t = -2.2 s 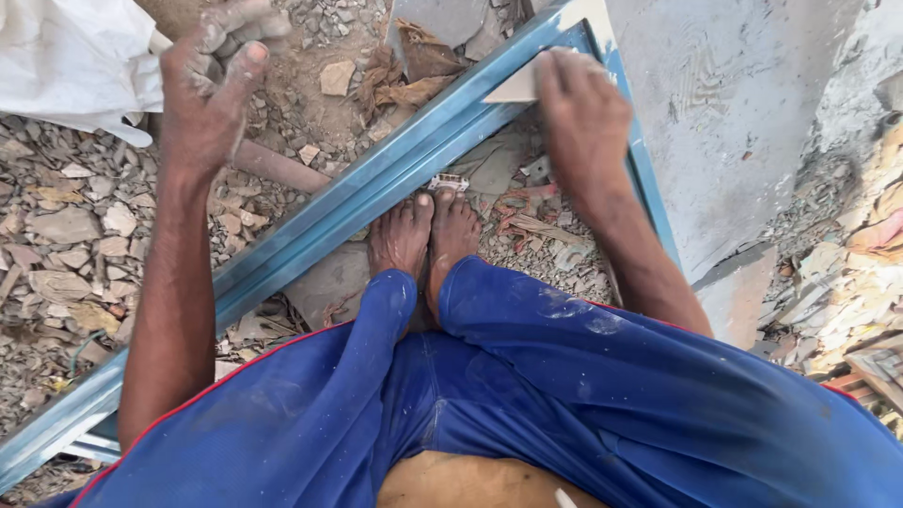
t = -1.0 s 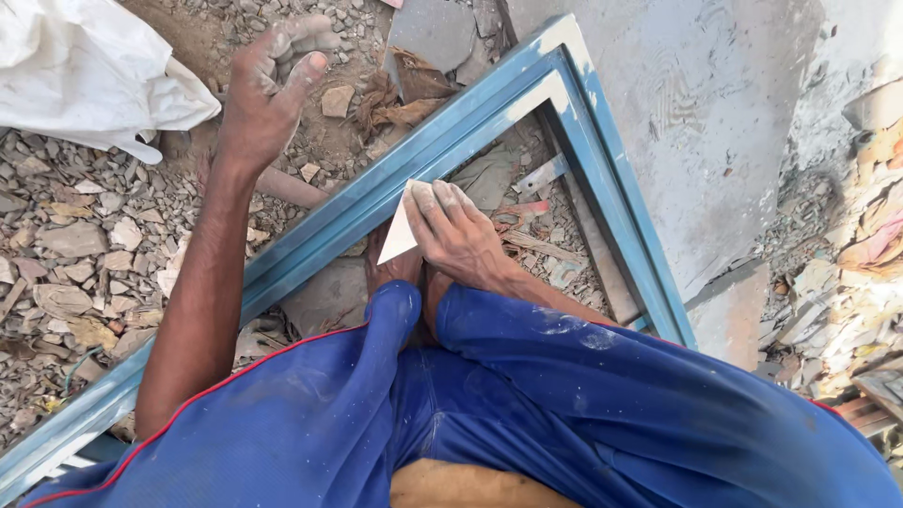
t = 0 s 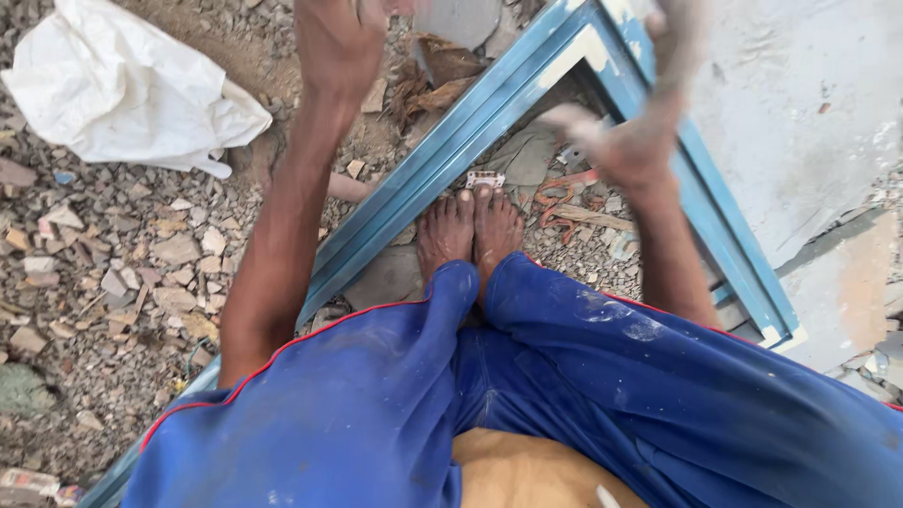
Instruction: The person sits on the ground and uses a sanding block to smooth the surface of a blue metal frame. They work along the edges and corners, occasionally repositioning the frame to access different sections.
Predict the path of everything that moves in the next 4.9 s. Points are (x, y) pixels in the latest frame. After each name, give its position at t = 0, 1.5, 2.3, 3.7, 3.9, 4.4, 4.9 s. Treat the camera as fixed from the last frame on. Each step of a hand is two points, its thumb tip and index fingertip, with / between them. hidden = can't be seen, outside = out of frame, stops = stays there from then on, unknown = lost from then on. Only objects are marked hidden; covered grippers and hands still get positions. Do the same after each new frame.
blue metal frame: (444, 152) (478, 150) (472, 133) (447, 147) (457, 150) (444, 153) (458, 138)
reddish sandpaper pad: (401, 8) (614, 142) (608, 117) (551, 46) (581, 81) (549, 27) (577, 73)
left hand: outside (536, 76)/(536, 9) (523, 72)/(519, 15) (499, 91)/(497, 62) (506, 87)/(498, 55) (512, 86)/(495, 51) (507, 83)/(496, 59)
right hand: (561, 107)/(699, 9) (590, 136)/(619, 65) (604, 143)/(619, 70) (518, 101)/(578, 2) (533, 110)/(610, 13) (513, 93)/outside (521, 89)/outside

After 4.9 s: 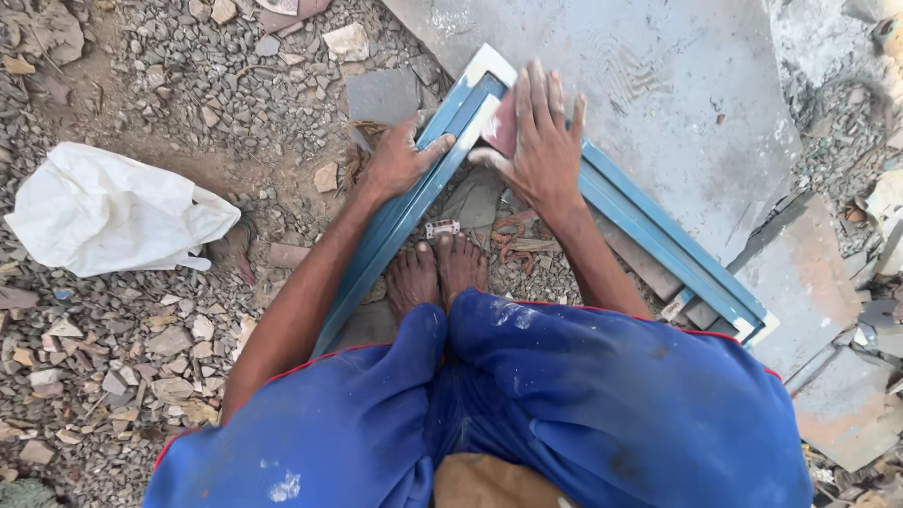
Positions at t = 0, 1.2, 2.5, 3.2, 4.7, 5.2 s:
reddish sandpaper pad: (504, 124) (507, 62) (548, 104) (504, 60) (438, 113) (446, 106)
left hand: (448, 141)/(438, 122) (455, 138)/(441, 117) (458, 132)/(429, 108) (456, 132)/(441, 119) (373, 123)/(395, 105) (372, 116)/(399, 100)
right hand: (458, 146)/(519, 61) (498, 65)/(519, 48) (515, 88)/(530, 72) (486, 66)/(492, 46) (404, 146)/(471, 80) (410, 161)/(469, 88)

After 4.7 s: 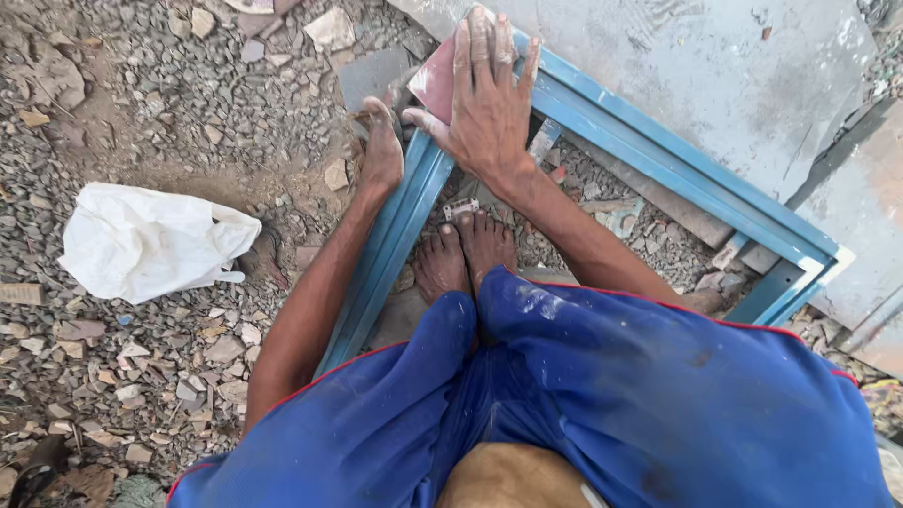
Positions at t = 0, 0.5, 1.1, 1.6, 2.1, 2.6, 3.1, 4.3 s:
blue metal frame: (418, 181) (429, 158) (424, 169) (423, 149) (411, 183) (412, 171) (408, 187) (410, 177)
reddish sandpaper pad: (439, 82) (446, 72) (442, 81) (445, 69) (433, 114) (435, 83) (428, 129) (431, 100)
left hand: (374, 105)/(396, 80) (372, 98)/(399, 74) (366, 100)/(397, 83) (360, 102)/(402, 79) (361, 104)/(397, 86) (370, 100)/(380, 92) (358, 106)/(408, 83) (363, 106)/(387, 88)
right hand: (408, 124)/(468, 39) (418, 139)/(468, 47) (414, 133)/(461, 36) (419, 120)/(455, 24) (406, 145)/(445, 36) (407, 130)/(461, 43) (406, 139)/(458, 67) (410, 130)/(462, 61)

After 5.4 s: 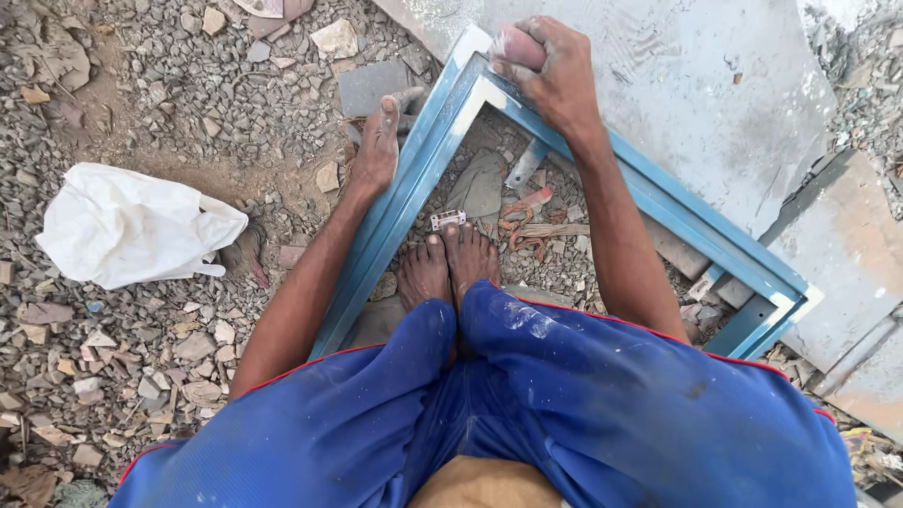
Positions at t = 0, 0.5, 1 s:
reddish sandpaper pad: (518, 49) (471, 43) (459, 68)
left hand: (385, 109)/(408, 101) (397, 109)/(423, 97) (398, 98)/(423, 86)
right hand: (495, 68)/(515, 33) (470, 64)/(462, 43) (455, 47)/(458, 41)

